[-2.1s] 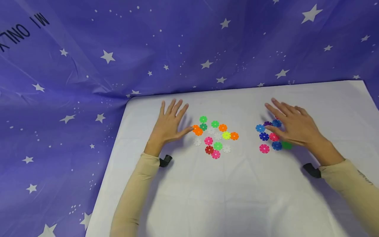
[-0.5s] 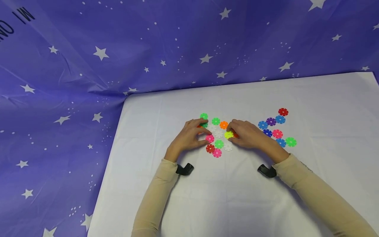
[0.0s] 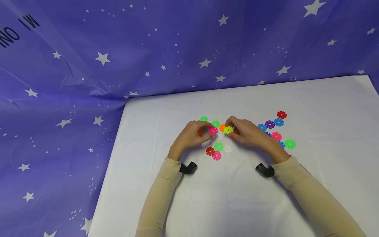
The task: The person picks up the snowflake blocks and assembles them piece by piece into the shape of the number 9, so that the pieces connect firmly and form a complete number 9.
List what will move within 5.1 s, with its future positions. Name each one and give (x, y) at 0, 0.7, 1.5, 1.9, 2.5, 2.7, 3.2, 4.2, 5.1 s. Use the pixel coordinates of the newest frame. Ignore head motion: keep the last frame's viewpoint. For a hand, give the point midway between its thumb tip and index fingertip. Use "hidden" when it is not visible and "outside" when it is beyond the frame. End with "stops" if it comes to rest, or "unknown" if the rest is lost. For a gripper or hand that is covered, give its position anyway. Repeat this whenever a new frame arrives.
yellow snowflake block: (228, 130) (222, 128) (223, 129) (222, 131) (222, 128) (222, 128) (221, 130) (216, 128) (215, 132)
right hand: (228, 131) (221, 129) (221, 131) (220, 133) (222, 130) (225, 130) (223, 133) (223, 133) (224, 138)

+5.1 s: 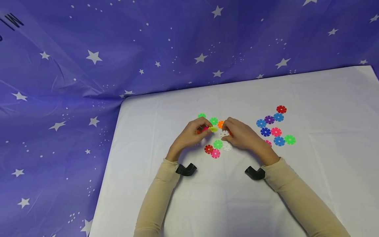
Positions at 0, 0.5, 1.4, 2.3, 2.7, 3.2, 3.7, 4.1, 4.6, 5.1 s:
yellow snowflake block: (213, 130) (211, 128) (211, 129) (211, 128) (211, 127) (212, 126) (208, 126) (205, 127) (207, 129) (207, 130)
white snowflake block: (224, 134) (221, 130) (217, 130) (218, 128) (218, 125) (219, 126) (214, 124) (212, 125) stops
orange snowflake block: (235, 136) (235, 136) (235, 136) (235, 136) (235, 136) (235, 136) (235, 136) (235, 136) (229, 131) (222, 126)
right hand: (222, 135) (221, 127) (218, 129) (220, 125) (219, 124) (218, 124) (226, 126) (237, 137) (230, 132) (224, 128)

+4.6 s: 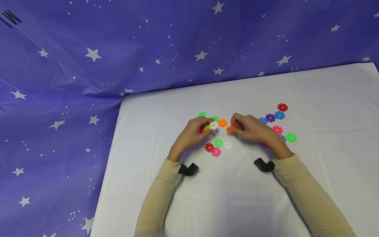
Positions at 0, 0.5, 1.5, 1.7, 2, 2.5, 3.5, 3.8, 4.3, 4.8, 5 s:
pink snowflake block: (202, 130) (203, 131) (204, 132) (200, 130) (200, 130) (201, 132) (202, 138) (202, 137) (202, 138) (204, 140) (205, 143)
orange snowflake block: (230, 130) (224, 124) (222, 123) (216, 121) (216, 121) (215, 122) (215, 122) stops
right hand: (231, 131) (225, 126) (223, 126) (225, 122) (223, 125) (225, 127) (224, 120) stops

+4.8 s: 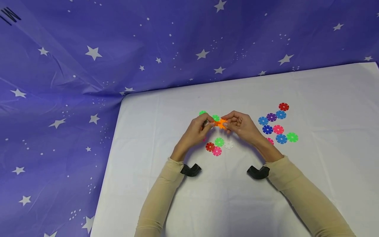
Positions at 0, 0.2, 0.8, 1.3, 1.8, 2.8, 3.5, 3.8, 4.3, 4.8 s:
pink snowflake block: (205, 140) (206, 143) (201, 142) (202, 145) stops
orange snowflake block: (216, 123) (215, 124) (208, 123) (208, 125) (208, 126) hidden hidden hidden hidden hidden
orange snowflake block: (221, 124) (221, 124) (214, 120) (214, 123) (214, 124) (214, 124) (214, 126) (215, 125) (207, 122) (206, 124)
green snowflake block: (220, 142) (220, 142) (220, 142) (223, 133) (224, 124) (222, 124) (222, 126) (222, 125) (214, 121) (212, 120)
white snowflake block: (229, 145) (229, 145) (229, 145) (229, 145) (229, 145) (229, 145) (229, 145) (229, 145) (229, 145) (230, 135)
right hand: (223, 122) (222, 120) (219, 143) (222, 135) (223, 127) (221, 126) (221, 127) (220, 126) (228, 146) (228, 137)

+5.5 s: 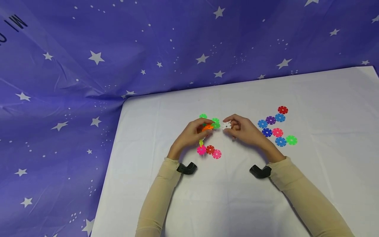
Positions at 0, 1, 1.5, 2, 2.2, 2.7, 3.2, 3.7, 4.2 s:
pink snowflake block: (201, 150) (202, 151) (204, 152) (209, 151) (204, 151) (193, 150) (190, 149) (194, 153) (202, 157)
yellow snowflake block: (201, 143) (201, 143) (202, 144) (206, 143) (201, 144) (191, 143) (189, 142) (192, 146) (199, 151)
white snowflake block: hidden (203, 139) hidden hidden hidden hidden hidden (191, 140) (196, 144)
orange snowflake block: (207, 128) (208, 127) (206, 127) (208, 126) (205, 130) (201, 129) (197, 129) (194, 128) (197, 129)
green snowflake block: (215, 126) (216, 126) (216, 125) (216, 124) (211, 123) (200, 123) (199, 123) (201, 125) (204, 127)
white snowflake block: (227, 126) (225, 124) (224, 125) (223, 124) (217, 122) (207, 122) (205, 122) (207, 125) (211, 125)
pink snowflake block: (217, 154) (217, 154) (217, 154) (217, 154) (217, 154) (217, 154) (217, 148) (219, 141) (220, 127)
left hand: (212, 128) (213, 128) (214, 127) (214, 126) (209, 123) (201, 120) (200, 122) (203, 124) (207, 126)
right hand: (224, 127) (222, 125) (221, 125) (221, 123) (224, 121) (215, 154) (218, 149) (219, 141) (222, 128)

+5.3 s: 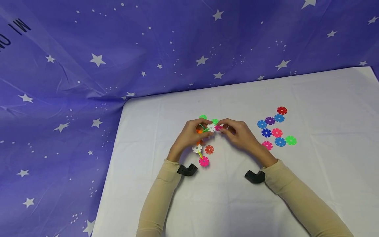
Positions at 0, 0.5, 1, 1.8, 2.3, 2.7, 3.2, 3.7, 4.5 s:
pink snowflake block: (204, 161) (209, 162) (187, 154) (199, 159) (203, 162) (204, 163) (207, 163) (209, 161) (213, 153)
yellow snowflake block: (200, 155) (204, 156) (184, 148) (194, 153) (198, 157) (199, 157) (202, 157) (204, 157) (206, 153)
white snowflake block: (197, 149) (200, 150) (183, 142) (191, 148) (194, 151) (195, 151) (197, 152) (199, 152) (200, 154)
orange snowflake block: (199, 142) (201, 143) (184, 137) (191, 142) (194, 144) (195, 144) (197, 145) (198, 145) (196, 148)
orange snowflake block: (200, 132) (202, 132) hidden hidden (194, 132) (194, 132) (197, 132) (197, 132) (192, 143)
green snowflake block: (205, 130) (208, 131) (188, 125) (194, 129) (198, 131) (199, 131) (202, 130) (201, 131) hidden
white snowflake block: (211, 128) (213, 129) (194, 122) (198, 127) (203, 129) (204, 129) (207, 130) (206, 128) (193, 128)
pink snowflake block: (219, 127) (219, 129) (200, 122) (204, 125) (210, 127) (210, 127) (213, 128) (212, 127) (197, 125)
red snowflake block: (209, 149) (209, 149) (209, 149) (219, 130) (217, 127) (217, 128) (219, 129) (218, 128) (203, 122)
left hand: (212, 129) (213, 130) (197, 122) (202, 127) (207, 130) (208, 131) (210, 131) (210, 130) (202, 124)
right hand: (218, 128) (218, 130) (209, 147) (218, 128) stops

